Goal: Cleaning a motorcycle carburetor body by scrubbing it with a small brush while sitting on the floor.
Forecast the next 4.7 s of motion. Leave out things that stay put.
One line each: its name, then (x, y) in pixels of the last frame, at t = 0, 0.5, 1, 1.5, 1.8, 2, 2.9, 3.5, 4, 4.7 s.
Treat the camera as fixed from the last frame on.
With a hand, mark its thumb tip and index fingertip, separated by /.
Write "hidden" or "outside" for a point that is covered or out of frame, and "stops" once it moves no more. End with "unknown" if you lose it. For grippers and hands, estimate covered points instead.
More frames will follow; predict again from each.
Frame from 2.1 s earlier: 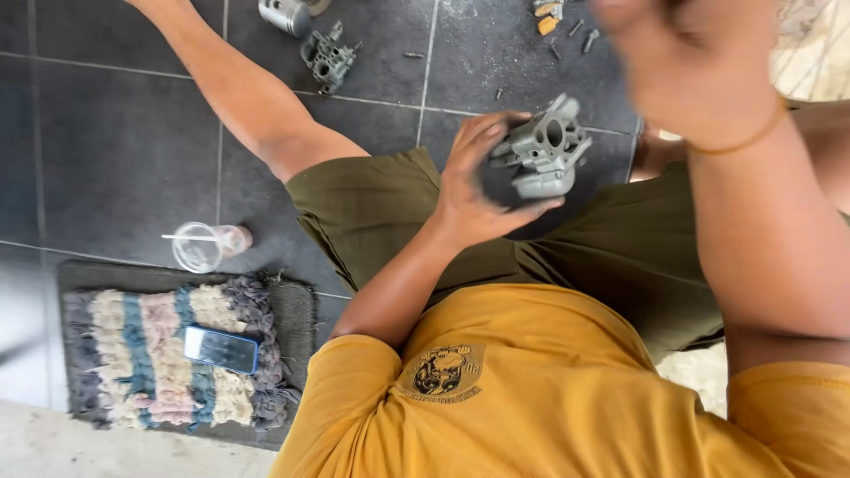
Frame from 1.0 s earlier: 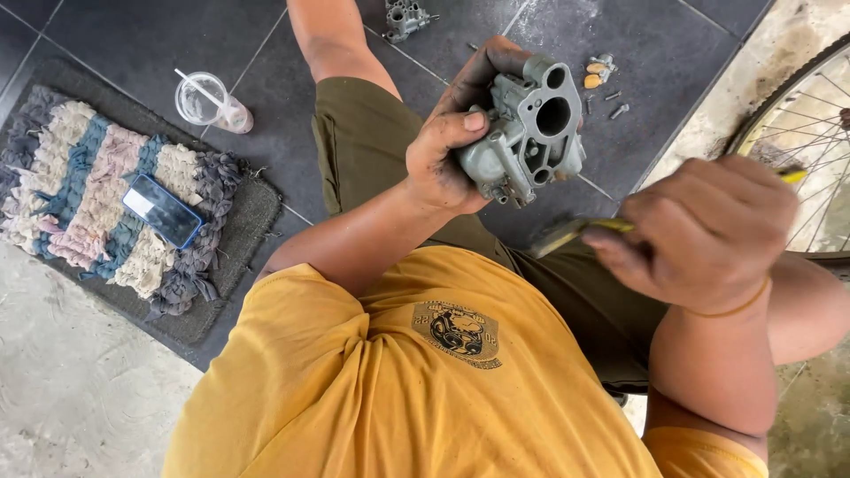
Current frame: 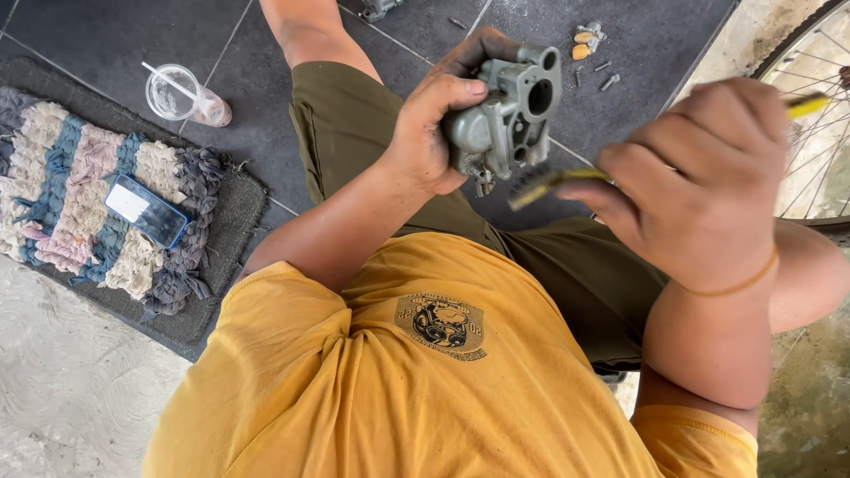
gray metal carburetor body: (503, 119) (511, 127) (516, 136) (519, 137) (501, 140) (505, 141) (543, 162) (525, 154) (513, 107) (524, 142)
small yellow-handled brush: (618, 169) (642, 109) (641, 107) (657, 132) (580, 254) (564, 337) (616, 323) (679, 289) (578, 175) (614, 134)
left hand: (474, 91)/(513, 61) (480, 105)/(528, 74) (487, 113)/(529, 83) (489, 111)/(549, 77) (470, 129)/(522, 92) (476, 142)/(531, 95) (548, 203)/(593, 72) (529, 181)/(552, 123) (489, 97)/(537, 21) (510, 118)/(559, 74)
right hand: (542, 179)/(610, 163) (587, 110)/(649, 111) (585, 98)/(650, 123) (651, 118)/(660, 99) (545, 238)/(538, 198) (500, 299)/(510, 288) (559, 289)/(518, 290) (609, 265)/(595, 237) (585, 167)/(549, 134) (632, 112)/(608, 75)

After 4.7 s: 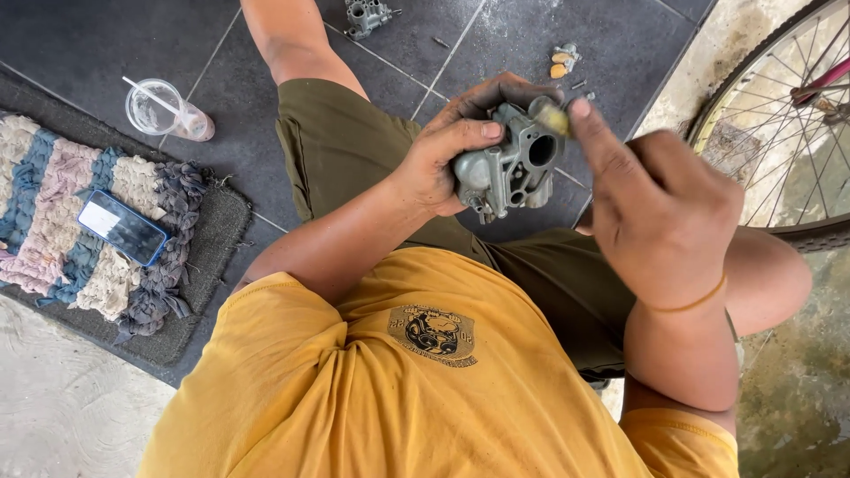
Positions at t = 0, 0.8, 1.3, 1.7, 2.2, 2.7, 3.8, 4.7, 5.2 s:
gray metal carburetor body: (509, 159) (493, 146) (494, 148) (485, 142) (489, 142) (490, 147) (488, 143) (493, 142) (499, 145)
small yellow-handled brush: (591, 153) (565, 206) (570, 203) (578, 151) (549, 183) (557, 193) (591, 153) (595, 159) (581, 170)
left hand: (496, 137)/(540, 98) (472, 125)/(515, 99) (473, 125)/(512, 98) (463, 111)/(502, 87) (467, 112)/(503, 89) (472, 122)/(508, 94) (465, 133)/(508, 88) (468, 145)/(508, 94) (478, 153)/(512, 98)
right hand: (606, 133)/(584, 99) (564, 195)/(531, 181) (579, 203)/(537, 183) (573, 136)/(555, 115) (541, 164)/(521, 147) (565, 185)/(526, 168) (555, 145)/(607, 165) (575, 153)/(619, 176) (547, 165)/(592, 185)

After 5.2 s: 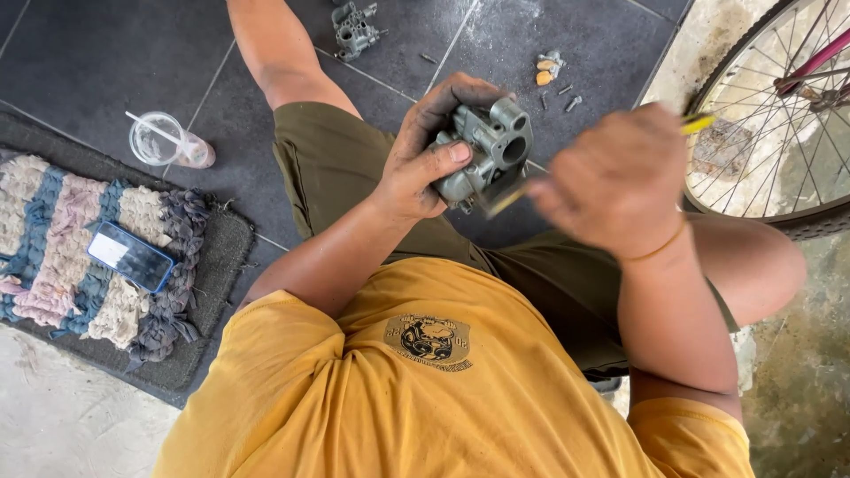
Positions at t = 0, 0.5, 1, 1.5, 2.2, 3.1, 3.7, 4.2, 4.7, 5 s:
gray metal carburetor body: (483, 151) (481, 153) (487, 162) (495, 174) (487, 176) (489, 175) (479, 168) (478, 178) (483, 180) (493, 188)
small yellow-handled brush: (564, 173) (555, 178) (601, 137) (585, 167) (590, 160) (566, 183) (544, 181) (572, 163) (543, 190) (566, 175)
left hand: (464, 159)/(494, 105) (461, 152)/(494, 105) (472, 162)/(506, 112) (479, 177)/(517, 133) (468, 169)/(507, 126) (467, 172)/(512, 131) (455, 167)/(499, 122) (451, 166)/(494, 135) (466, 167)/(500, 142) (478, 178)/(510, 151)
right hand: (532, 169)/(577, 187) (512, 163)/(574, 188) (589, 140)/(624, 158) (550, 163)/(602, 185) (560, 148)/(609, 186) (536, 174)/(593, 203) (509, 163)/(561, 184) (550, 161)/(586, 168) (512, 191)/(556, 187) (547, 175)/(583, 180)

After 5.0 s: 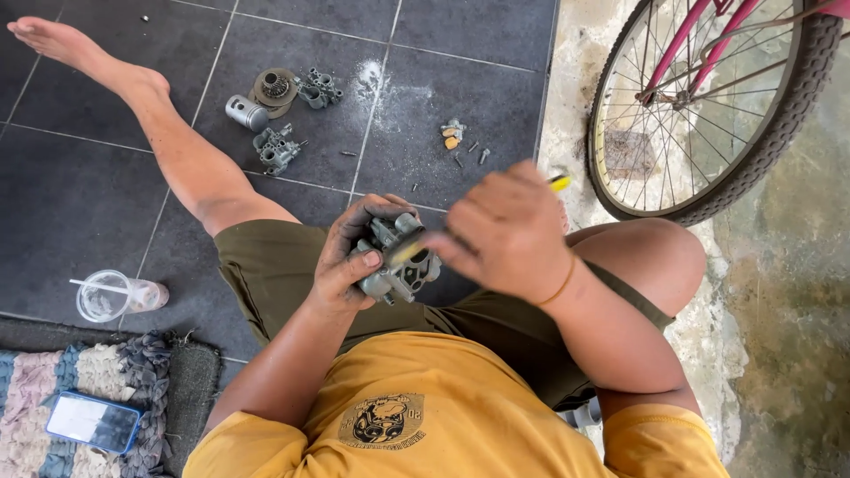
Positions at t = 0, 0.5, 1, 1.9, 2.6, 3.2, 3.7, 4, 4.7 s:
gray metal carburetor body: (396, 258) (390, 239) (381, 228) (371, 225) (353, 195) (304, 197) (337, 193) (335, 188) (347, 174)
small yellow-handled brush: (452, 231) (444, 243) (469, 203) (462, 215) (434, 227) (451, 184) (417, 232) (421, 222) (460, 188)
left hand: (377, 254)/(405, 224) (366, 228)/(397, 196) (353, 230)/(383, 182) (346, 223)/(370, 176) (341, 190)/(321, 154) (300, 200)/(256, 158) (342, 191)/(308, 153) (326, 188)/(297, 150) (322, 172)/(303, 142)
right hand: (433, 236)/(471, 230) (413, 247)/(454, 242) (439, 197)/(487, 215) (434, 212)/(480, 221) (426, 228)/(444, 230) (449, 183)/(462, 200) (410, 233)/(420, 237) (422, 221)/(438, 235) (441, 183)/(460, 196)

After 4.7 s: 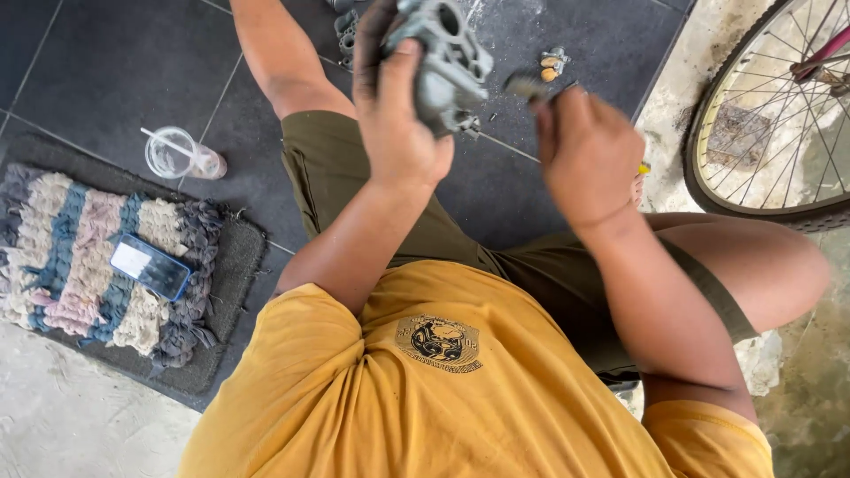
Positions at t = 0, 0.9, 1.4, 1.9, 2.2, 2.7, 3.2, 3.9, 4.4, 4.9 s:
gray metal carburetor body: (440, 62) (465, 53) (436, 56) (413, 47) (438, 57) (442, 52) (439, 57) (471, 98) (479, 102) (494, 132)
small yellow-handled brush: (564, 109) (538, 141) (514, 90) (503, 94) (505, 126) (528, 124) (562, 128) (576, 111) (544, 138) (609, 110)
left hand: (409, 53)/(394, 6) (443, 48)/outside (407, 52)/outside (380, 36)/outside (399, 44)/outside (402, 35)/outside (400, 47)/outside (449, 95)/(468, 19) (458, 100)/(480, 31) (481, 132)/(513, 71)
right hand: (542, 99)/(562, 120) (520, 138)/(536, 146) (508, 89)/(518, 109) (495, 88)/(505, 110) (492, 122)/(502, 140) (519, 122)/(525, 150) (555, 124)/(556, 139) (553, 101)/(584, 117) (531, 135)/(570, 152) (588, 110)/(616, 132)

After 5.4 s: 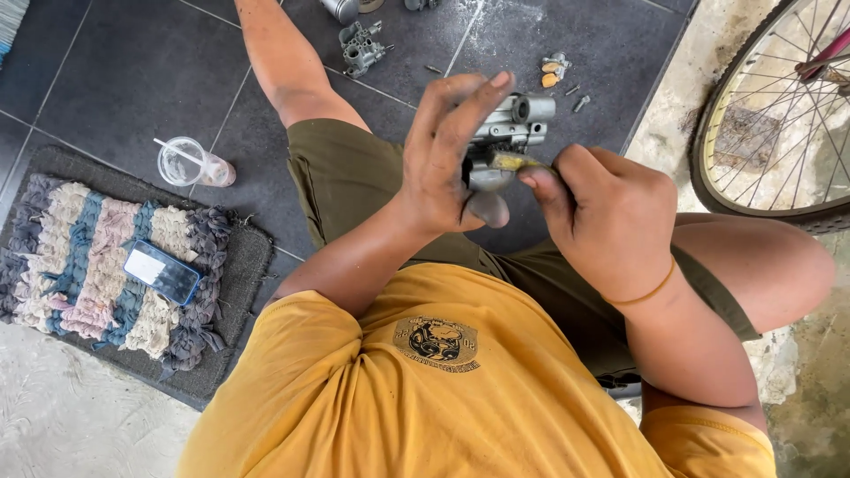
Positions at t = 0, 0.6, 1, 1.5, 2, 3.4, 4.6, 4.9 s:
gray metal carburetor body: (502, 137) (497, 137) (487, 139) (509, 156) (511, 178) (510, 210) (496, 171) (479, 160)
small yellow-handled brush: (547, 170) (563, 186) (635, 142) (576, 175) (620, 159) (640, 184) (611, 134) (603, 157)
left hand: (510, 221)/(503, 84) (520, 231)/(484, 74) (510, 220)/(475, 79) (543, 229)/(516, 108) (521, 231)/(554, 222) (533, 307)/(543, 255) (520, 226)/(518, 147) (502, 224)/(454, 75)
right hand: (531, 166)/(568, 189) (544, 184)/(571, 201) (607, 123)/(641, 165) (545, 163)/(593, 180) (603, 155)/(628, 162) (628, 150)/(672, 198) (604, 131)/(601, 154) (561, 160)/(612, 163)

